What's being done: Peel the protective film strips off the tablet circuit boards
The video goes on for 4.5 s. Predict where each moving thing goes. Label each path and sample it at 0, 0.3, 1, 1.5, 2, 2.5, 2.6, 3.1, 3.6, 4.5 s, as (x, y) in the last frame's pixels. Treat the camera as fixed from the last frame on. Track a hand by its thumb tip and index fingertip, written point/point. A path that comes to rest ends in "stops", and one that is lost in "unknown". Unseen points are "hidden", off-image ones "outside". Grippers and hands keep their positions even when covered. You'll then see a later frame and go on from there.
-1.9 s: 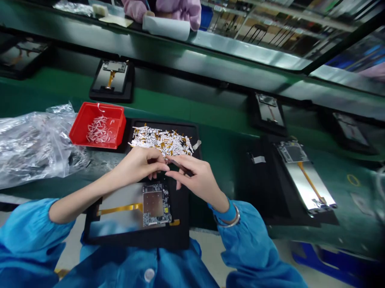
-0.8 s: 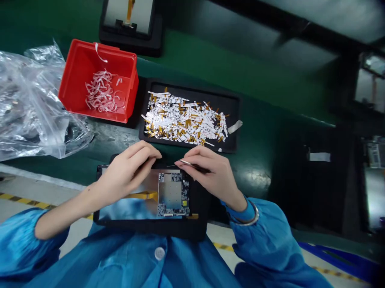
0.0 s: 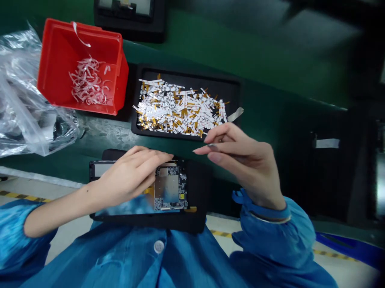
metal tweezers: (212, 147) (205, 146) (206, 144) (209, 147) (232, 228) (200, 230) (195, 229) (190, 233) (187, 227) (194, 221)
white flex strip with amber tab: (168, 161) (172, 164) (173, 162) (174, 163) (174, 165) (175, 164) (175, 167) (175, 167) (174, 165) (174, 163)
left hand: (156, 169)/(172, 162) (159, 170)/(178, 166) (162, 179)/(174, 171) (161, 179)/(174, 170) (172, 190)/(179, 184) (181, 205)/(179, 204) (180, 202)/(179, 205) (179, 199)/(179, 204) (168, 207)/(176, 209) (163, 209)/(175, 210)
right hand: (201, 152)/(194, 155) (189, 150)/(198, 148) (189, 149)/(202, 146) (189, 152)/(198, 150) (214, 216)/(211, 219) (190, 218)/(185, 215) (188, 220)/(181, 216) (186, 219)/(177, 215) (186, 214)/(180, 216) (184, 212)/(181, 213)

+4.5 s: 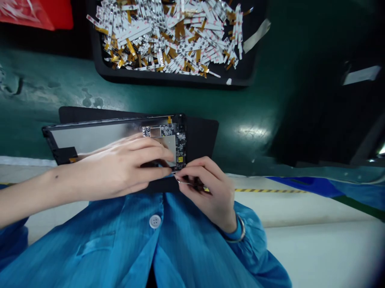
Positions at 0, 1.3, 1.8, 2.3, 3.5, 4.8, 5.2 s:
tablet assembly on black foam pad: hidden outside outside hidden (127, 159) stops
metal tweezers: (194, 184) outside hidden hidden hidden hidden hidden
right hand: (182, 176)/(179, 178) outside outside unknown

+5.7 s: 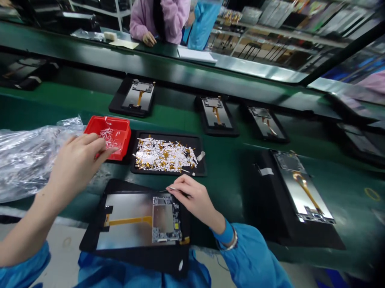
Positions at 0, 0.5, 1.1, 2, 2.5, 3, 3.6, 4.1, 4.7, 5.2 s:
tablet assembly on black foam pad: (140, 220) (141, 219) (141, 218) (142, 217) (140, 216) (140, 217) (137, 211) (138, 213) (138, 214) (137, 210)
metal tweezers: (183, 194) (186, 192) (190, 190) (188, 178) (189, 177) (189, 178) (227, 242) (198, 249) (201, 247) (199, 254)
left hand: (112, 146)/(101, 158) (150, 187)/(161, 186) (161, 194)/(170, 189) (162, 199)/(171, 193) (160, 207)/(170, 201) (158, 207)/(169, 199) (171, 232)/(171, 222) (169, 226)/(168, 232) (167, 222)/(165, 229) (167, 222)/(166, 228)
right hand: (172, 189)/(168, 191) (171, 192)/(163, 193) (182, 188)/(173, 189) (179, 179)/(185, 176) (180, 178)/(186, 177) (179, 180)/(186, 179) (214, 232)/(206, 237) (187, 243)/(189, 246) (188, 244)/(190, 246) (187, 251)/(183, 246)

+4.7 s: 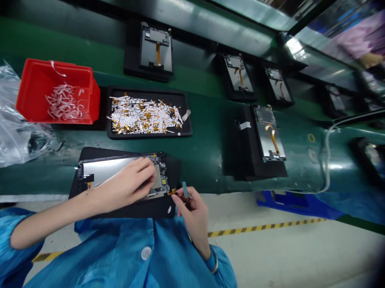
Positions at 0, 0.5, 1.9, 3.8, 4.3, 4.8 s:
tablet assembly on black foam pad: (123, 179) (122, 177) (123, 178) (126, 184) (169, 121) (217, 52)
tablet assembly on black foam pad: (238, 74) (238, 74) (238, 74) (238, 74) (268, 62) (283, 55)
metal tweezers: (186, 194) (184, 199) (169, 204) (269, 138) hidden hidden
left hand: (153, 180)/(152, 186) (153, 180)/(153, 186) (160, 188)/(161, 187) (127, 174)/(141, 163) unknown
right hand: (174, 194)/(176, 196) (173, 199)/(170, 197) (168, 203)/(162, 201) (252, 123)/(243, 147) unknown

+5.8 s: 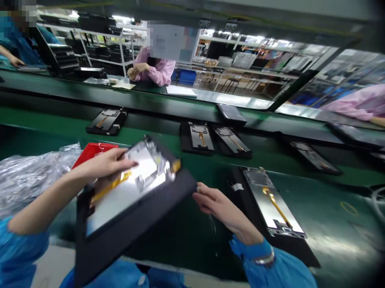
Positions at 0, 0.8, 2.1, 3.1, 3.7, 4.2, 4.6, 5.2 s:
tablet assembly on black foam pad: (129, 188) (122, 232) (122, 232) (126, 223) (127, 225) stops
metal tweezers: hidden (164, 170) (165, 200) (160, 215) (168, 206) (168, 204) (176, 190) (174, 195)
white flex strip with amber tab: hidden hidden (150, 195) (148, 207) (153, 203) (154, 205) (154, 204) (156, 208)
left hand: (143, 162)/(136, 163) (142, 183)/(142, 183) (104, 160)/(99, 166) (139, 207)/(150, 203) (140, 215)/(150, 210) (144, 216)/(152, 212) (145, 209)/(154, 205) (146, 219)/(153, 216)
right hand: (192, 192)/(184, 195) (155, 172)/(157, 174) (153, 197)/(150, 198) (155, 215)/(150, 206) (159, 205)/(155, 198) (157, 205)/(158, 206) (168, 195)/(166, 199) (163, 197)/(172, 195)

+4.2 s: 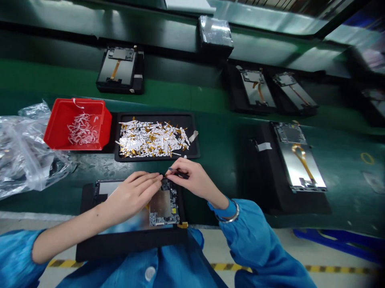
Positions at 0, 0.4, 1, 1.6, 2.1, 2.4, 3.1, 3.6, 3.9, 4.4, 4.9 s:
metal tweezers: (180, 174) (194, 159) (189, 163) (187, 164) (188, 164) (189, 164) (198, 240) (188, 240) (185, 241) (179, 249) (176, 248)
white flex strip with amber tab: (164, 176) (164, 175) (167, 180) (165, 179) (165, 180) (165, 180) (166, 180) (164, 185) stops
left hand: (154, 190)/(163, 184) (154, 183)/(164, 177) (157, 193)/(163, 187) (156, 197)/(164, 190) (157, 197)/(166, 188) (156, 195)/(167, 188) (174, 222)/(172, 216) (157, 207)/(156, 211) (158, 206)/(157, 211) (159, 208)/(158, 212) (162, 220)/(169, 220)
right hand: (168, 175)/(168, 176) (184, 166)/(181, 170) (175, 168)/(186, 163) (175, 168)/(185, 163) (174, 169)/(186, 165) (174, 169)/(185, 166) (182, 231)/(183, 235) (179, 230)/(175, 225) (180, 234)/(174, 229) (177, 237)/(173, 232) (176, 232)/(172, 230)

